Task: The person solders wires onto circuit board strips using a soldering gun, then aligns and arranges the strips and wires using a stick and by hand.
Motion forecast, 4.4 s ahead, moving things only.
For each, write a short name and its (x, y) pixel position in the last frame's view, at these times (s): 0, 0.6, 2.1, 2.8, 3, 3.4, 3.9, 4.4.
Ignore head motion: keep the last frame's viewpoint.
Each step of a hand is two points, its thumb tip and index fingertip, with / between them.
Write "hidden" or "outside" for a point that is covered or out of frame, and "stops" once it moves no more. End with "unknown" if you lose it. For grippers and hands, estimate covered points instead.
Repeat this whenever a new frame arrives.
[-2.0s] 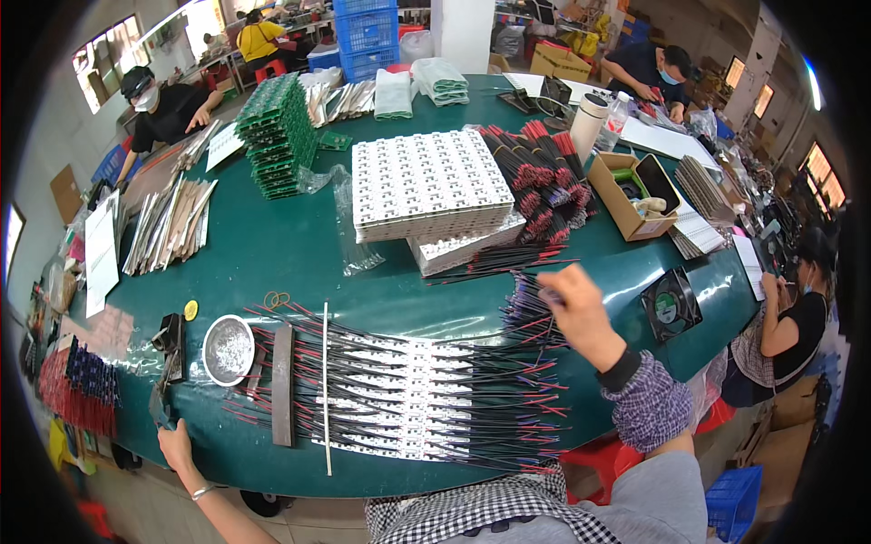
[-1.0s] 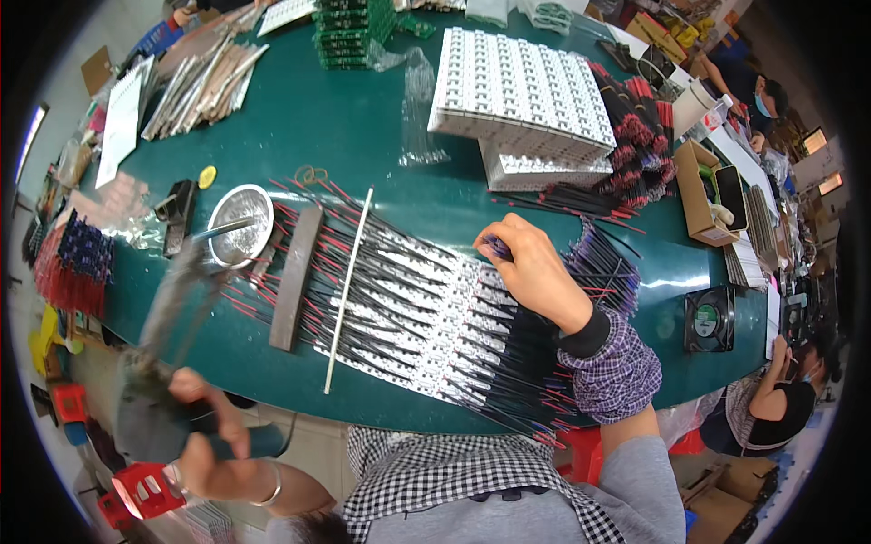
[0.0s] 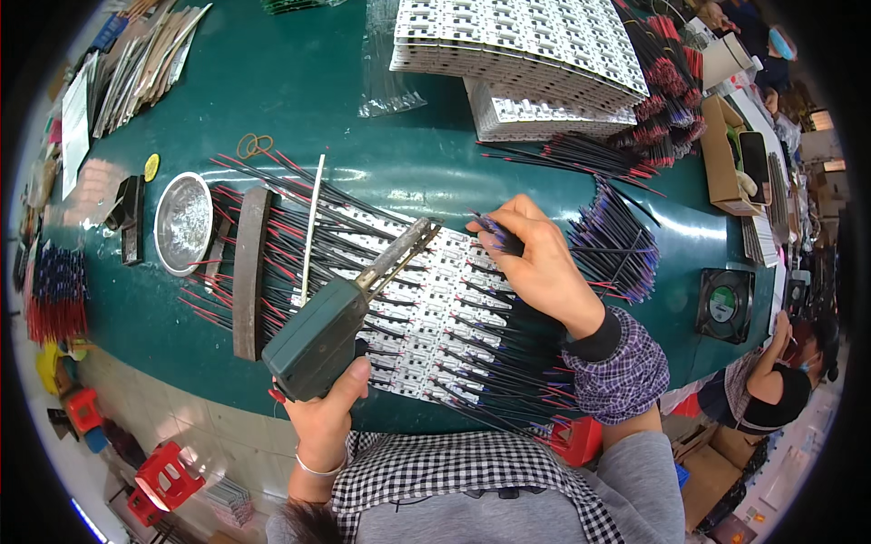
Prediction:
dark green soldering gun: (335, 313) (356, 326) (392, 322) (384, 329) (389, 329) (394, 327) (321, 364) hidden
handful of black wires with purple tips: (502, 237) (506, 227) (496, 229) (495, 227) (495, 228) (496, 231) (492, 237) (591, 215)
left hand: (358, 366)/(324, 315) (379, 370)/(357, 343) (406, 361)/(393, 341) (398, 368)/(383, 346) (400, 367)/(387, 344) (402, 367)/(392, 345) (348, 399)/(316, 365) (168, 452)/(130, 401)
right hand: (489, 247)/(482, 223) (487, 236)/(497, 230) (484, 242)/(493, 238) (483, 242)/(494, 238) (485, 242)/(496, 240) (483, 243)/(493, 239) (481, 248)/(491, 238) (564, 212)/(561, 185)

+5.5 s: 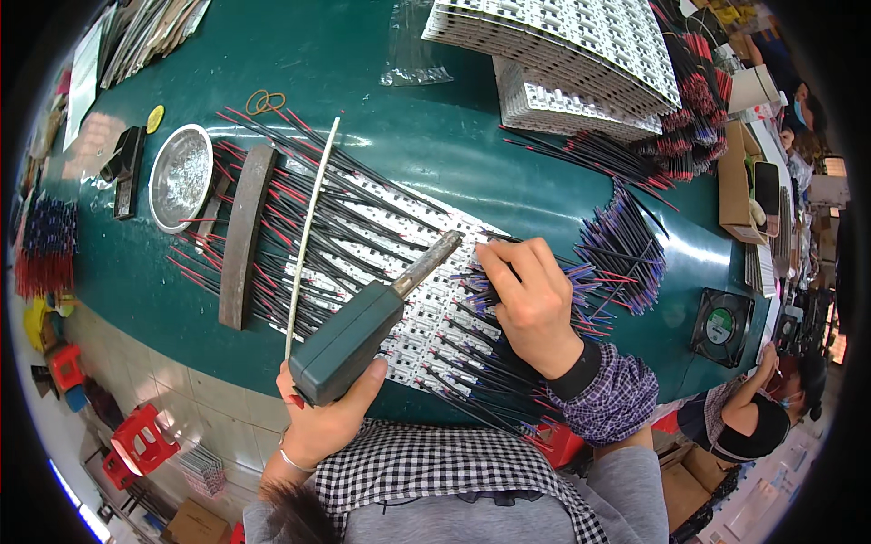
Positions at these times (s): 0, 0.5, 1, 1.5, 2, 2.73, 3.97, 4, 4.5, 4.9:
dark green soldering gun: (365, 318) (382, 317) (384, 315) (376, 325) (381, 319) (377, 319) (384, 317) (385, 317) (350, 318) (312, 306)
left hand: (378, 369)/(363, 346) (389, 358)/(378, 334) (386, 359)/(374, 339) (380, 365)/(371, 340) (384, 361)/(372, 344) (381, 365)/(368, 347) (389, 358)/(375, 338) (390, 356)/(375, 338) (375, 366)/(357, 340) (343, 379)/(312, 310)

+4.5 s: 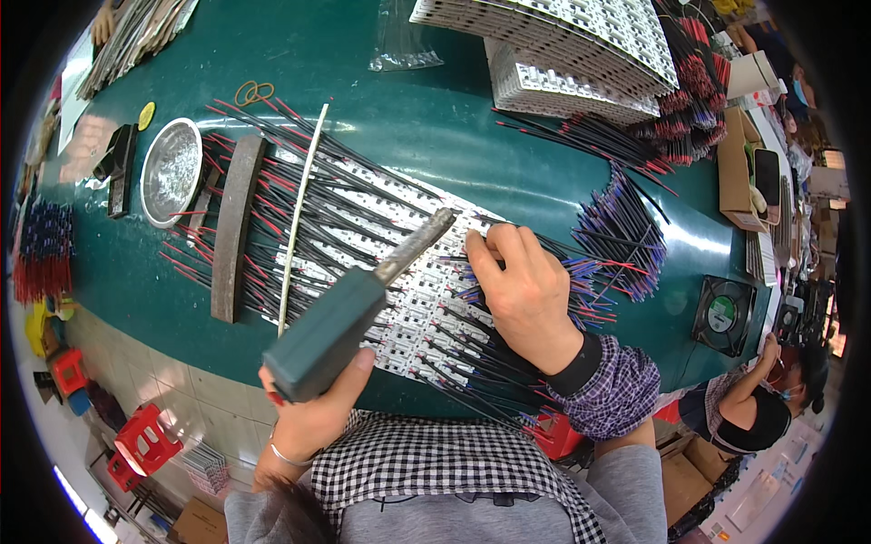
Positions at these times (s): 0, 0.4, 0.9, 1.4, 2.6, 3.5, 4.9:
dark green soldering gun: (343, 307) (303, 295) (338, 314) (358, 321) (366, 338) (370, 341) (366, 346)
handful of black wires with purple tips: (528, 283) (531, 288) (529, 292) (528, 292) hidden (524, 291) (516, 299)
left hand: (369, 357)/(350, 331) (336, 371)/(304, 301) (358, 381)/(336, 334) (371, 379)/(360, 359) (368, 381)/(363, 360) (370, 386)/(362, 368) (368, 393)/(359, 370)
right hand: (486, 267)/(481, 241) (491, 276)/(483, 239) (489, 285)/(478, 250) (483, 283)/(471, 251) unknown

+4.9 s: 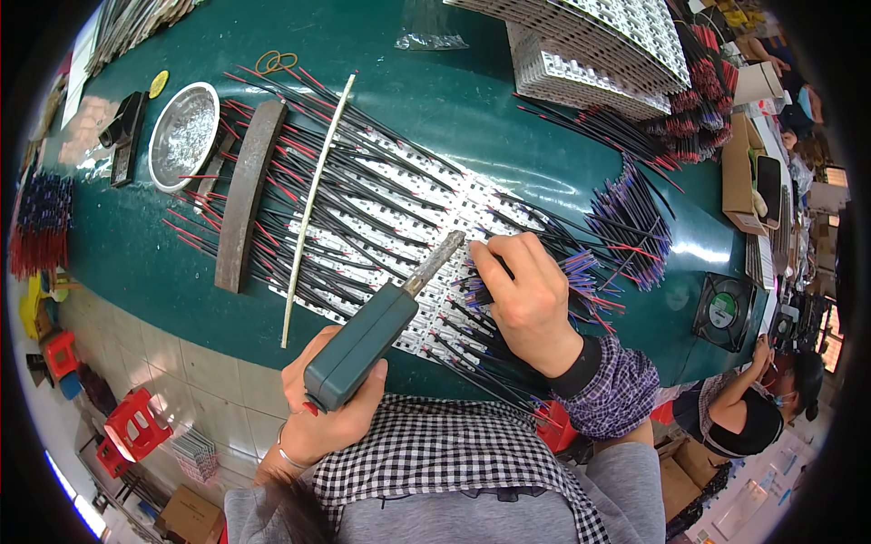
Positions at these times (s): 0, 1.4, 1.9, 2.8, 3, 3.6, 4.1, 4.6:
dark green soldering gun: (377, 322) (381, 327) (389, 332) (354, 334) (354, 335) (376, 339) stops
handful of black wires with purple tips: (531, 279) (529, 281) (529, 282) (533, 299) (529, 300) stops
left hand: (377, 372)/(369, 346) (377, 372)/(372, 351) (382, 372)/(376, 345) (362, 376)/(356, 352) (363, 379)/(355, 355) (372, 384)/(367, 365) (371, 381)/(366, 368) (368, 384)/(361, 361)
right hand: (489, 277)/(482, 247) (486, 278)/(481, 249) (483, 283)/(478, 253) (492, 290)/(478, 240) (487, 294)/(477, 262) stops

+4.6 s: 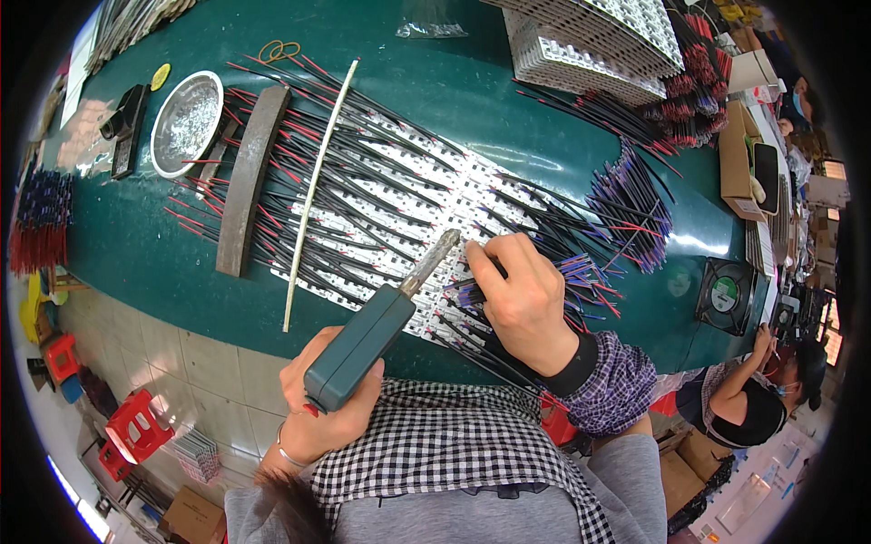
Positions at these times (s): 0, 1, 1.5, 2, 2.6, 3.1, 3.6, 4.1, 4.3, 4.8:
dark green soldering gun: (376, 322) (369, 327) (381, 327) (389, 329) (356, 331) (381, 323) (354, 332) (339, 335) (348, 338) (369, 336)
left hand: (372, 369)/(365, 345) (369, 372)/(362, 349) (375, 371)/(368, 352) (376, 377)/(369, 358) (368, 375)/(361, 351) (378, 366)/(373, 349) (367, 377)/(358, 355) (359, 375)/(347, 355) (363, 375)/(352, 354) (370, 379)/(361, 358)
right hand: (484, 276)/(478, 249) (481, 279)/(476, 249) (485, 275)/(475, 250) (486, 274)/(473, 247) (484, 276)/(477, 247) (484, 275)/(476, 248) (483, 277)/(475, 250) (487, 289)/(471, 243) (481, 290)/(469, 259) (478, 290)/(471, 266)

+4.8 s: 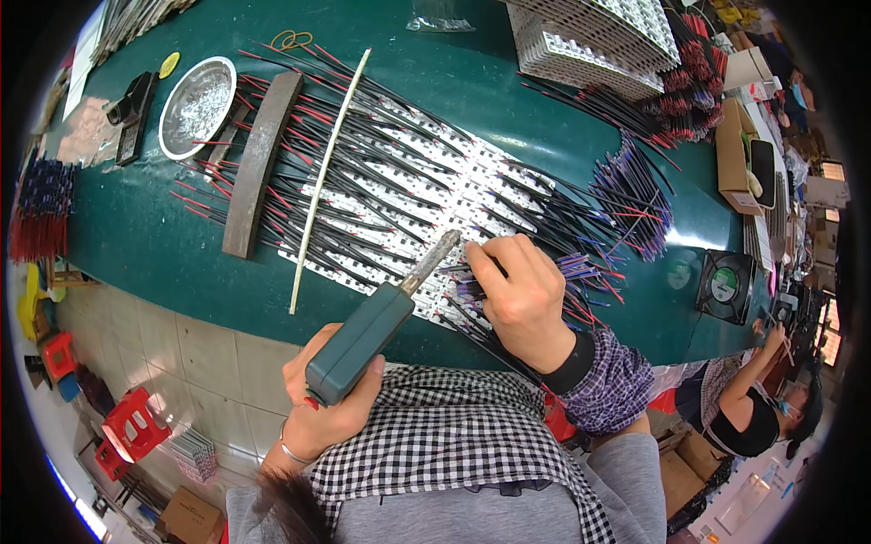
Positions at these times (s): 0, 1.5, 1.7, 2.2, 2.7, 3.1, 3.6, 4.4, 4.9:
dark green soldering gun: (376, 321) (379, 320) (381, 320) (370, 323) (380, 325) (379, 325) (311, 331) (322, 332) (349, 337)
handful of black wires with purple tips: (525, 279) (524, 279) (523, 280) (522, 279) (522, 278) (522, 278) (533, 279) (527, 299) (521, 299)
left hand: (375, 365)/(367, 343) (376, 366)/(372, 346) (378, 364)/(373, 348) (373, 369)/(368, 351) (375, 368)/(368, 353) (376, 372)/(364, 356) (341, 379)/(316, 333) (344, 378)/(329, 339) (365, 379)/(358, 363)
right hand: (484, 275)/(477, 250) (481, 276)/(476, 250) (480, 276)/(476, 250) (482, 274)/(477, 250) (496, 278)/(474, 248) (480, 277)/(472, 250) (499, 277)/(486, 252) (494, 291)/(475, 253) (479, 288)/(468, 259)

